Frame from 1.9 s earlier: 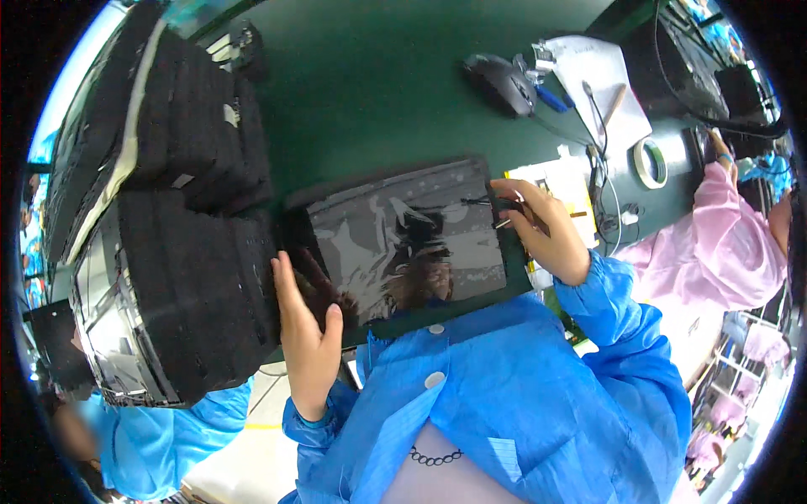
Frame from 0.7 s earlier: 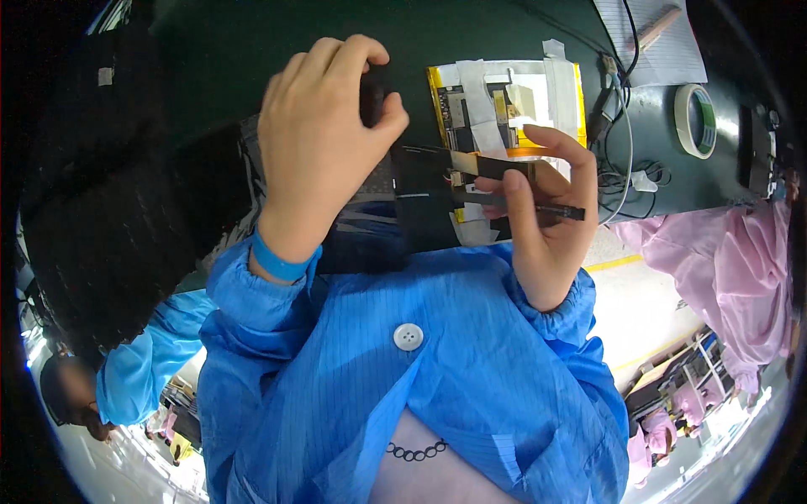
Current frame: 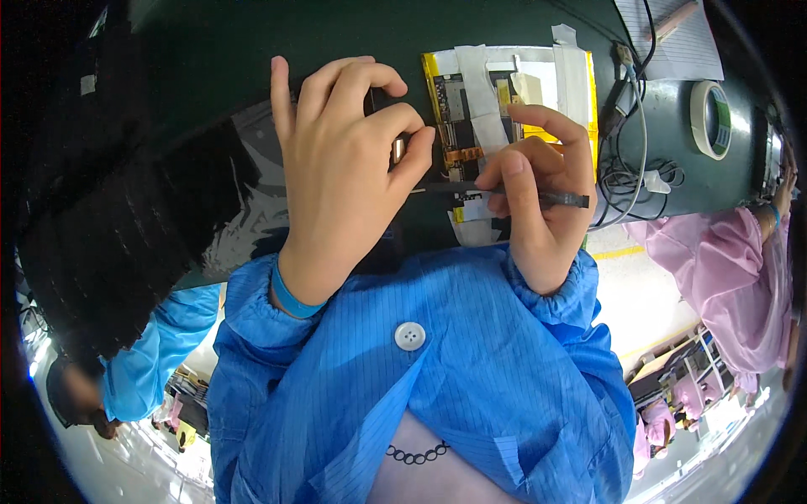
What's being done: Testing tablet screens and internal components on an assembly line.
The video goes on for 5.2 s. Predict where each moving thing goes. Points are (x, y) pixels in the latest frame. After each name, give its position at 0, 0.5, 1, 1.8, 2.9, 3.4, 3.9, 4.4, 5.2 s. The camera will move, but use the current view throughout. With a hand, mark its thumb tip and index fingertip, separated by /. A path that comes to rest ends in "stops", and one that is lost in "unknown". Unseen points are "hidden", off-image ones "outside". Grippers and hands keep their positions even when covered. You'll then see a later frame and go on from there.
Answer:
black tablet screen with ribbon cables: (258, 183) (267, 185) (268, 185) (273, 182) (263, 195) (271, 181) (278, 180) (277, 181) (258, 200)
left hand: (409, 135)/(398, 137) (413, 135)/(403, 137) (413, 135)/(402, 137) (427, 132)/(414, 132) (448, 188)/(465, 172) (439, 151)/(445, 147) (444, 148)/(448, 146) (447, 151)/(447, 151) (399, 275)/(407, 254)
right hand: (511, 151)/(517, 110) (508, 145)/(510, 109) (504, 151)/(506, 115) (490, 162)/(471, 144) (485, 189)/(492, 165) (506, 166)/(505, 150) (504, 184)/(484, 155) (508, 186)/(483, 154) (542, 98)/(531, 73)

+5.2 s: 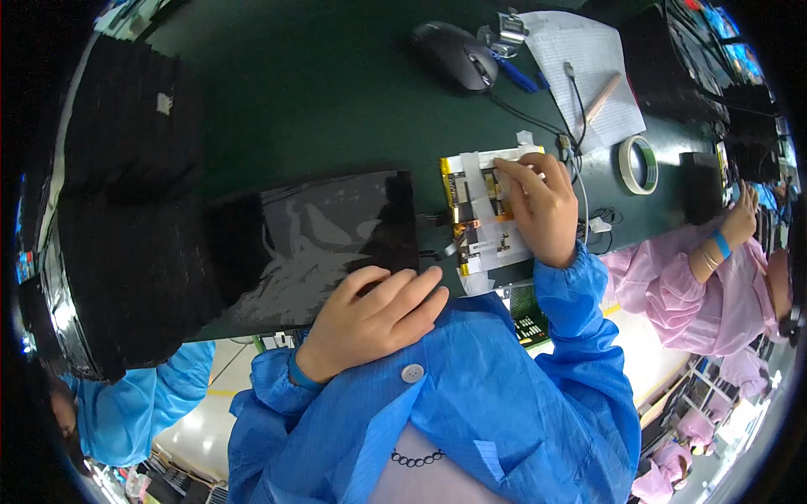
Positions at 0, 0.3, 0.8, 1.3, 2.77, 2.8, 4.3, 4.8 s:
black tablet screen with ribbon cables: (318, 249) (319, 247) (324, 245) (334, 244) (324, 246) (324, 247) (331, 240) (339, 246)
clear protective film: (318, 249) (318, 249) (323, 245) (332, 246) (319, 247) (343, 242) (347, 254) (332, 270)
left hand: (427, 310)/(434, 293) (420, 306)/(430, 284) (302, 320)/(222, 256) (301, 324)/(234, 252) (240, 284)/(218, 242) (249, 289)/(223, 246) (202, 310)/(210, 235) (219, 293)/(202, 252)
right hand: (513, 181)/(505, 164) (514, 177)/(504, 162) (516, 176)/(506, 161) (527, 173)/(515, 154) (481, 289)/(471, 265) (475, 287)/(464, 264) (412, 289)/(412, 283) (400, 330)/(397, 327)

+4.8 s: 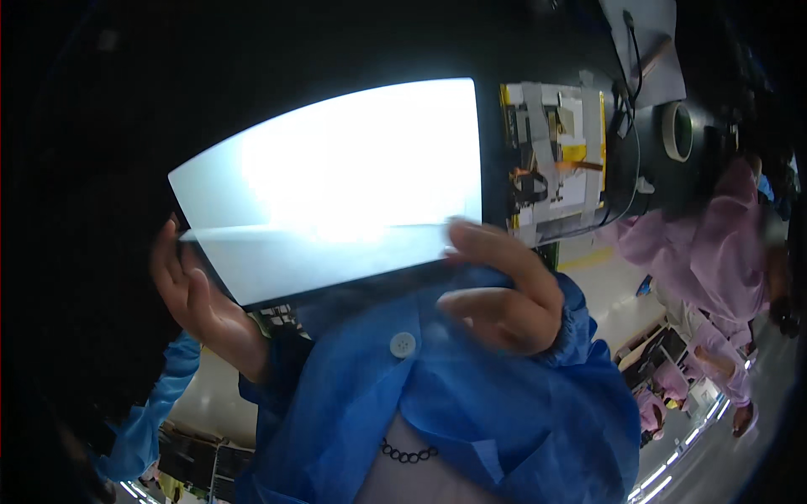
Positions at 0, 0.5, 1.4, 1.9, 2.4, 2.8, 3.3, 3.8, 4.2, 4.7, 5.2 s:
black tablet screen with ribbon cables: (347, 192) (327, 187) (298, 198) (289, 204) (311, 203) (326, 198) (329, 204) (337, 203) (353, 192) (347, 180) (340, 205)
clear protective film: (340, 227) (303, 187) (504, 217) (300, 204) (305, 208) (322, 203) (314, 202) (337, 207) (241, 224) (348, 180) (340, 205)
white charging cable: (638, 157) (638, 157) (638, 157) (638, 157) (638, 157) (638, 157) (638, 157) (638, 157) (638, 157) (638, 157) (623, 151)
left hand: (190, 281)/(161, 224) (232, 297)/(221, 290) (205, 301)/(158, 229) (319, 287)/(357, 316) (218, 199)/(169, 161) (172, 159)/(171, 150) (165, 197)/(165, 168) (114, 233)/(121, 170) (232, 215)/(248, 181) (347, 224)/(288, 165) (429, 218)/(451, 181)
right hand: (443, 307)/(440, 304) (507, 233)/(566, 191) (538, 148)/(523, 152) (358, 123)/(342, 65) (472, 266)/(472, 231) (459, 266)/(461, 229) (447, 271)/(463, 232) (462, 243)/(462, 227) (324, 359)/(298, 349) (575, 243)/(557, 238) (623, 88)/(636, 90)

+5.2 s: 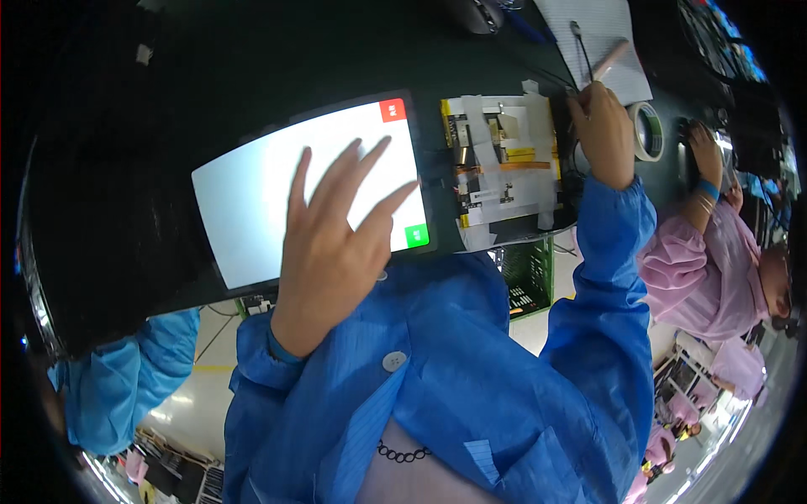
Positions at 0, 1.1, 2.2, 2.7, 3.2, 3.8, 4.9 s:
black tablet screen with ribbon cables: (309, 195) (309, 195) (327, 205) (306, 215) (315, 227) (309, 226) (282, 269)
clear protective film: (309, 195) (309, 195) (327, 205) (306, 215) (315, 227) (309, 226) (282, 269)
black cable with silver plug: (576, 30) (593, 145) (437, 205) (434, 209) (440, 234) (435, 241) (435, 241)
white charging cable: (577, 157) (616, 179) stops
black computer mouse: (477, 15) (477, 15) hidden hidden hidden outside (481, 1)
left hand: (382, 218)/(398, 185) (294, 252)/(262, 155) (284, 186)/(248, 126) (224, 244)/(188, 209) (225, 245)/(187, 193) (389, 308)/(403, 267) (158, 314)/(178, 271)
right hand: (572, 100)/(586, 99) (594, 167)/(589, 136) (467, 216)/(468, 211) (467, 220)/(461, 212) (463, 243)/(463, 236) (476, 29)/outside (466, 29)/outside

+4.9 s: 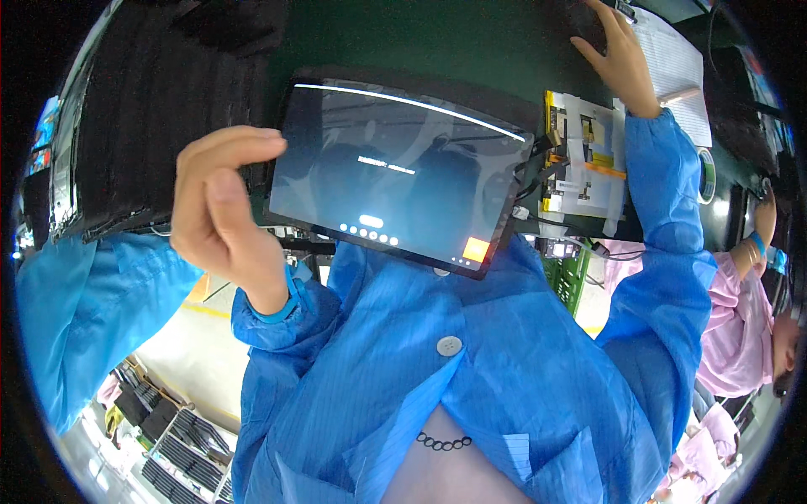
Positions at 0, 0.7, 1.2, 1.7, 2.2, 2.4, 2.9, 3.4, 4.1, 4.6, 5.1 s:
black tablet screen with ribbon cables: (397, 174) (398, 173) (409, 177) (420, 175) (401, 178) (402, 177) (415, 178) (413, 174) (404, 173) stops
clear protective film: (397, 174) (398, 173) (409, 177) (420, 175) (401, 178) (402, 177) (415, 178) (413, 174) (404, 173) stops
black cable with silver plug: (521, 213) (508, 214) (511, 222) (554, 239) (511, 226) (514, 223) (522, 224) (521, 218) (510, 223) stops
black computer mouse: (593, 23) hidden hidden hidden hidden hidden hidden hidden (565, 14) (559, 1) (563, 16)
left hand: (231, 171)/(269, 144) (486, 219)/(504, 107) (488, 225)/(504, 118) (364, 137)/(320, 67) (300, 143)/(276, 108) (284, 137)/(274, 104) (292, 154)/(292, 107) (300, 150)/(300, 104) (280, 232)/(266, 192) (274, 247)/(267, 222) (285, 231)/(280, 214)
right hand: (577, 42)/outside (521, 226)/(534, 223) (531, 243)/(534, 234) (547, 256)/(550, 263) (512, 242)/(532, 244) (517, 241)/(536, 239) (526, 240)/(540, 229) (521, 236)/(536, 225) (596, 48)/(598, 17) (562, 16)/outside (599, 40)/outside

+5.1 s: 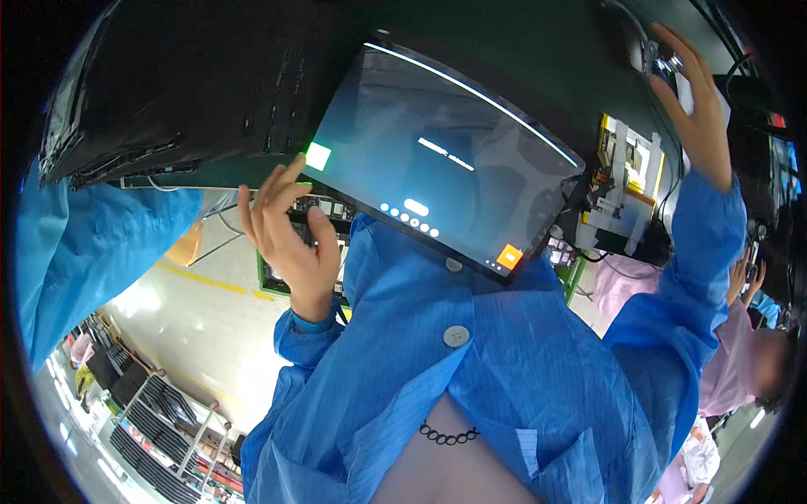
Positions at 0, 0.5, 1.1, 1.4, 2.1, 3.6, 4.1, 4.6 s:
black tablet screen with ribbon cables: (441, 157) (441, 157) (441, 157) (419, 163) (400, 168) (409, 160) (415, 154) (404, 157)
clear protective film: (441, 157) (441, 157) (441, 157) (409, 152) (384, 156) (409, 160) (415, 154) (404, 157)
black cable with silver plug: (556, 233) (556, 233) (554, 230) (550, 231) (551, 232) (685, 185) stops
white charging cable: (684, 245) (684, 245) (684, 245) (684, 245) (684, 245) (671, 238) (546, 238) (541, 220)
left hand: (308, 204)/(307, 185) (347, 227)/(375, 212) (467, 237)/(503, 182) (531, 220)/(576, 127) (512, 225)/(561, 125) (468, 277)/(535, 248) (360, 126)/(325, 60) (350, 118)/(318, 61)
right hand: (658, 76)/(661, 32) (585, 245)/(599, 238) (556, 246)/(571, 240) (554, 252)/(559, 237) (556, 256)/(558, 242) (683, 206)/(687, 221) (577, 251)/(588, 241) (557, 236)/(570, 232)

